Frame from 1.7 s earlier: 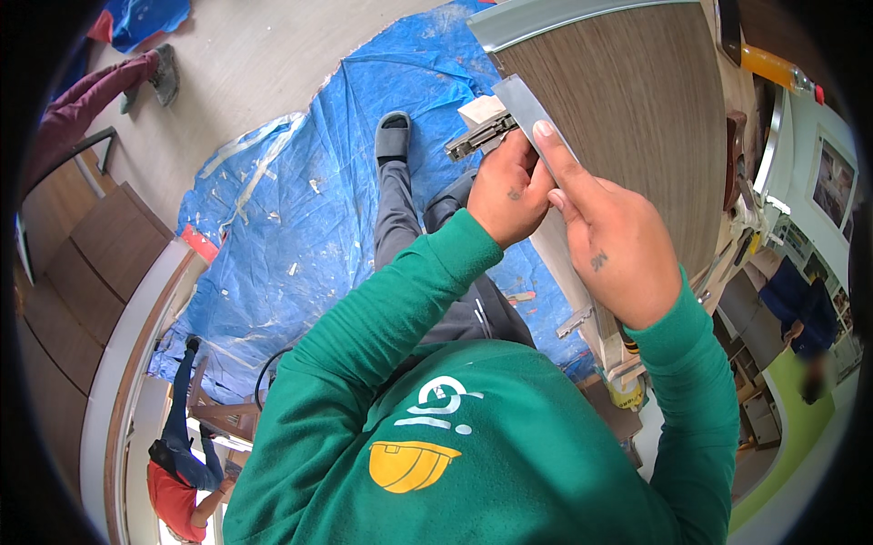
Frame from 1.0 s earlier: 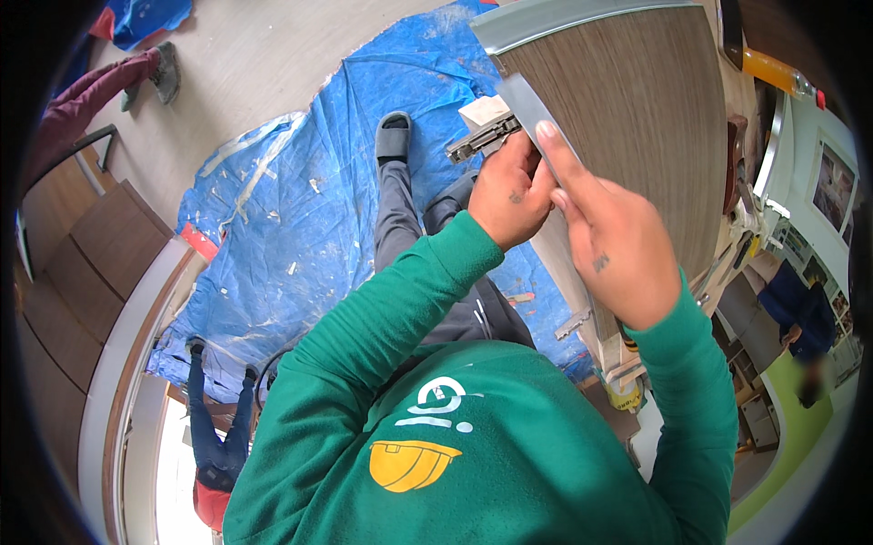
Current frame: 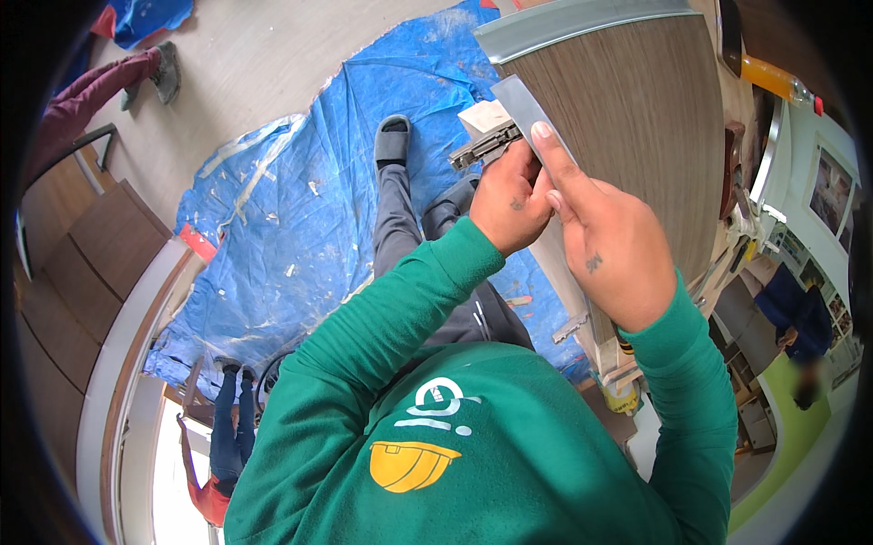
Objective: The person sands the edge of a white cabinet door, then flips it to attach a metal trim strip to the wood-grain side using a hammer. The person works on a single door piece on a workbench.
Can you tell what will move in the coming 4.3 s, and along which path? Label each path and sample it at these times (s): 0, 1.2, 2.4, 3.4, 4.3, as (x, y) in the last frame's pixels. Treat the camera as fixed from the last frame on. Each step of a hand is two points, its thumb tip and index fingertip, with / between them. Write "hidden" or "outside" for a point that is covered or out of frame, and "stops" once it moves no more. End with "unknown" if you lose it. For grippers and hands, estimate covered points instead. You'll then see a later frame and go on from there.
chisel with black and yellow handle: (532, 121) (611, 234) (522, 132) (520, 126) (529, 142)
left hand: (551, 169)/(543, 161) (494, 61)/(489, 63) (558, 195)/(553, 166) (558, 185)/(551, 171) (557, 188)/(556, 163)
right hand: (563, 199)/(539, 125) (598, 199)/(592, 160) (542, 174)/(518, 109) (544, 169)/(518, 106) (547, 181)/(521, 116)

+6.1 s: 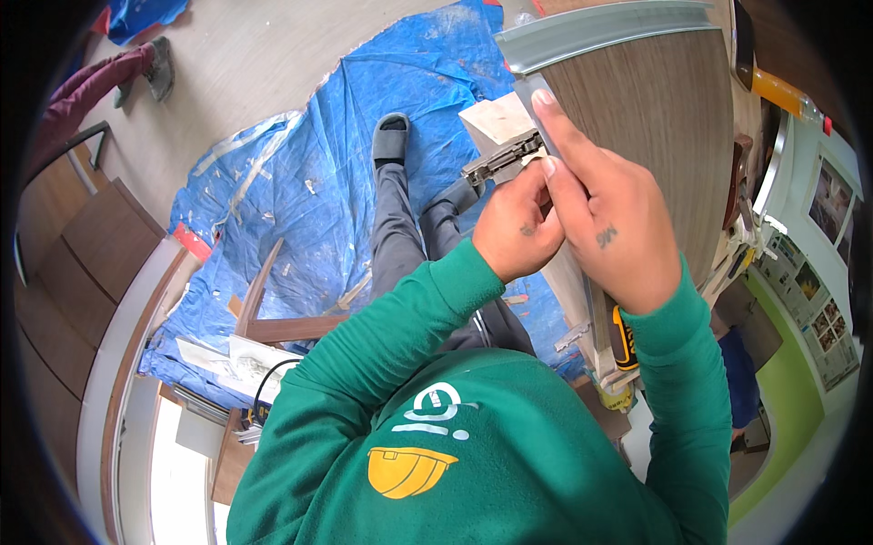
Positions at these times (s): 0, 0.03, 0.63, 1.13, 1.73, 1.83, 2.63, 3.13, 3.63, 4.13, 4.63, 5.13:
chisel with black and yellow handle: (546, 136) (545, 133) (548, 137) (548, 133) (544, 128) (548, 133) (634, 278) (640, 301) (634, 302) (627, 294) (626, 280) (635, 288)
left hand: (574, 197)/(567, 184) (574, 195)/(567, 182) (572, 192)/(566, 181) (572, 192)/(568, 180) (571, 194)/(569, 174) (571, 197)/(568, 176) (494, 80)/(493, 59) (498, 72)/(500, 72) (492, 71)/(501, 64) (491, 72)/(498, 66) (460, 50)/(454, 68) (501, 65)/(503, 58)
right hand: (557, 173)/(541, 97) (555, 168)/(538, 90) (560, 175)/(543, 101) (559, 169)/(541, 94) (553, 164)/(537, 86) (555, 168)/(542, 94) (623, 282)/(632, 219) (628, 300)/(650, 244) (621, 302)/(642, 245) (614, 292)/(634, 236) (613, 280)/(631, 223) (650, 238)/(669, 195)

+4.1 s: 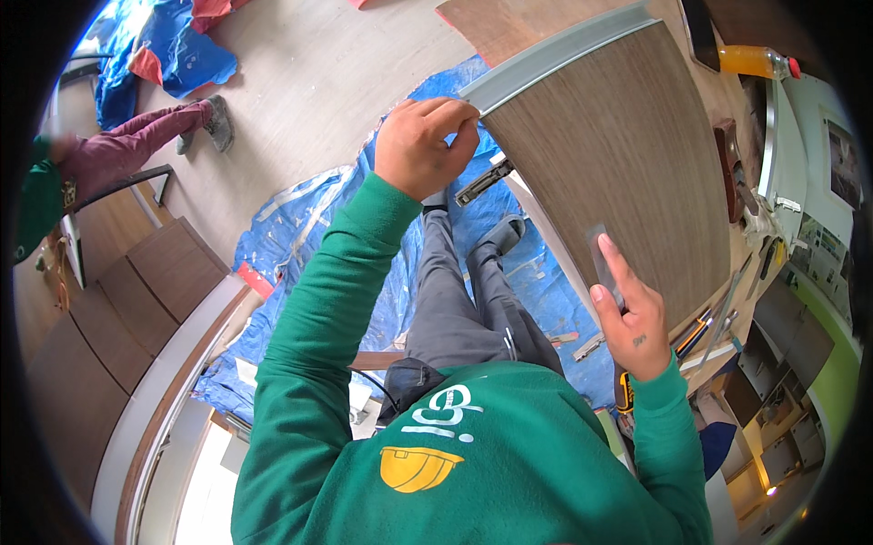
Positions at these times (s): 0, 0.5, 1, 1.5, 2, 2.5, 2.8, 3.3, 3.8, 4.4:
chisel with black and yellow handle: (610, 289) (608, 278) (624, 287) (624, 269) (621, 267) (622, 267) stops
left hand: (469, 126)/(472, 121) (451, 112)/(449, 127) (476, 119)/(481, 113) (478, 124)/(484, 112) (472, 129)/(476, 116) (476, 129)/(479, 119) (479, 128)/(482, 118) (479, 133)/(479, 117) (474, 128)/(477, 120) (467, 120)/(471, 112)
right hand: (599, 290)/(606, 235) (598, 280)/(608, 227) (630, 238)/(650, 198) (643, 227)/(650, 189) (641, 228)/(643, 189) (638, 229)/(641, 189) stops

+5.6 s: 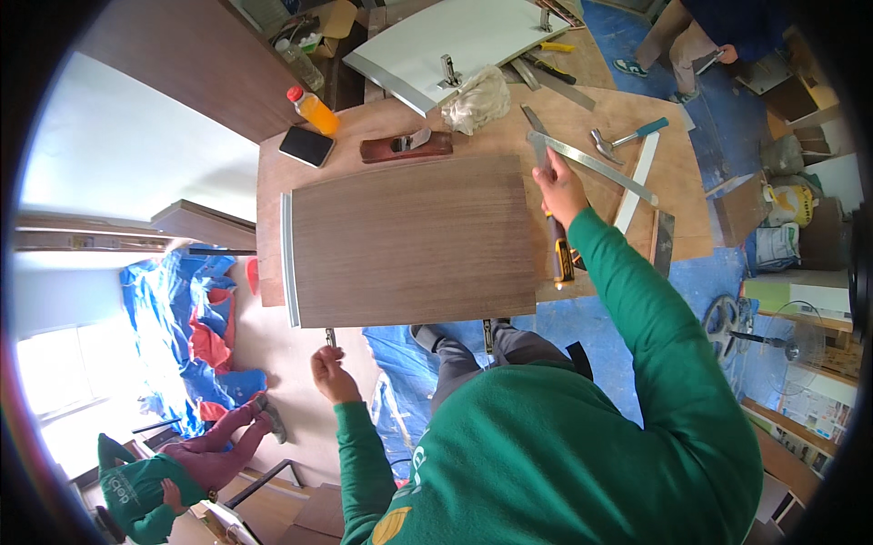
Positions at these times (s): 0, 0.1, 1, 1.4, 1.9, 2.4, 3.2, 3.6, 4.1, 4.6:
chisel with black and yellow handle: (552, 213) (555, 198) (541, 185) stops
claw hammer with teal handle: (629, 138) (629, 138) (636, 137) (629, 135) (631, 102) (441, 365) (279, 380) (219, 355) (241, 306) (299, 347)
left hand: (321, 349)/(332, 351) (334, 354)/(348, 360) (441, 410)/(453, 404) (447, 404)/(455, 395) (438, 434)/(453, 421) (362, 472)/(367, 458) (294, 502)/(281, 494) (226, 460)/(224, 453) (180, 439)/(182, 429) (104, 484)/(106, 482)
right hand: (532, 172)/(546, 154) (536, 153)/(551, 133) (612, 132)/(613, 126) (619, 140)/(614, 133) (630, 107)/(631, 104) (443, 353)/(462, 344) (297, 370)/(300, 365) (238, 347)/(239, 342) (269, 307)/(271, 302) (316, 347)/(320, 347)

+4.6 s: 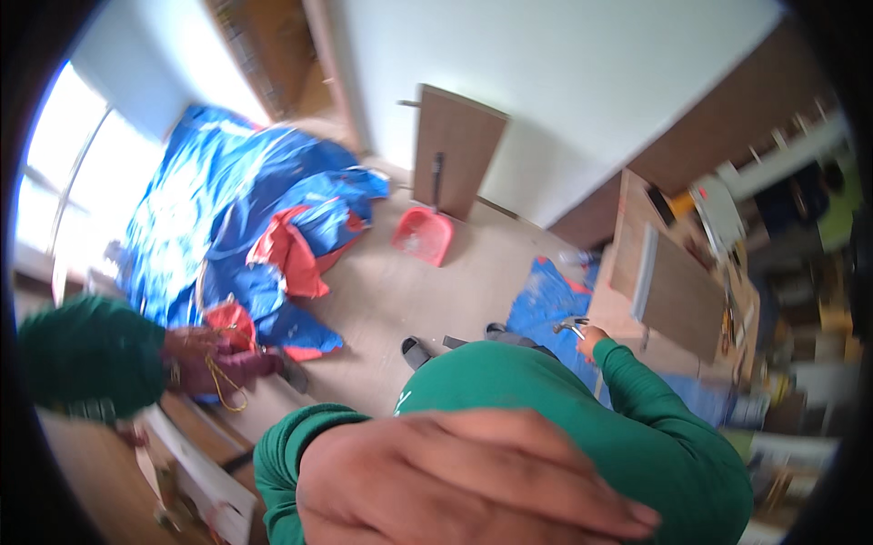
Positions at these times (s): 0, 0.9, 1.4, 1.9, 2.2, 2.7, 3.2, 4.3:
claw hammer with teal handle: (584, 339) (530, 436) (582, 373) (613, 328) (611, 320) (611, 319) (611, 320) (608, 337)
left hand: outside (652, 268)/(648, 268) (663, 311)/(673, 309) (654, 315)/(668, 314) unknown
right hand: (578, 345)/(580, 347) (536, 422)/(531, 426) (594, 373)/(588, 371) (623, 337)/(620, 334) (620, 331)/(618, 327) (621, 331)/(618, 327) (620, 332)/(617, 328) (619, 341)/(615, 338)

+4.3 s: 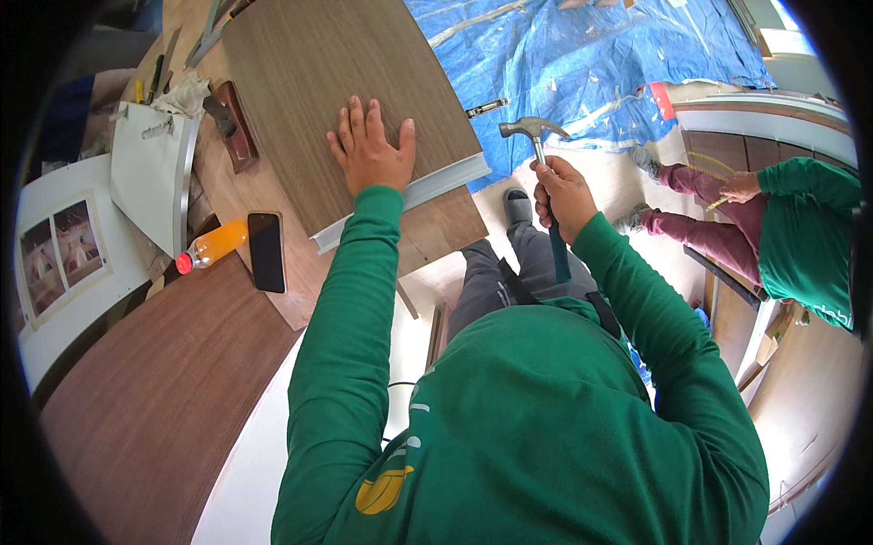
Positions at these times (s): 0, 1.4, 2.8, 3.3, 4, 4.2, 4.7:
claw hammer with teal handle: (548, 193) (624, 277) (624, 218) (623, 229) (623, 201) (627, 204) (629, 194)
right hand: (532, 167)/(528, 173) (620, 276)/(619, 278) (618, 214)/(620, 220) (618, 231)/(621, 239) (616, 203)/(621, 212) (621, 208)/(624, 216) (624, 197)/(627, 204)

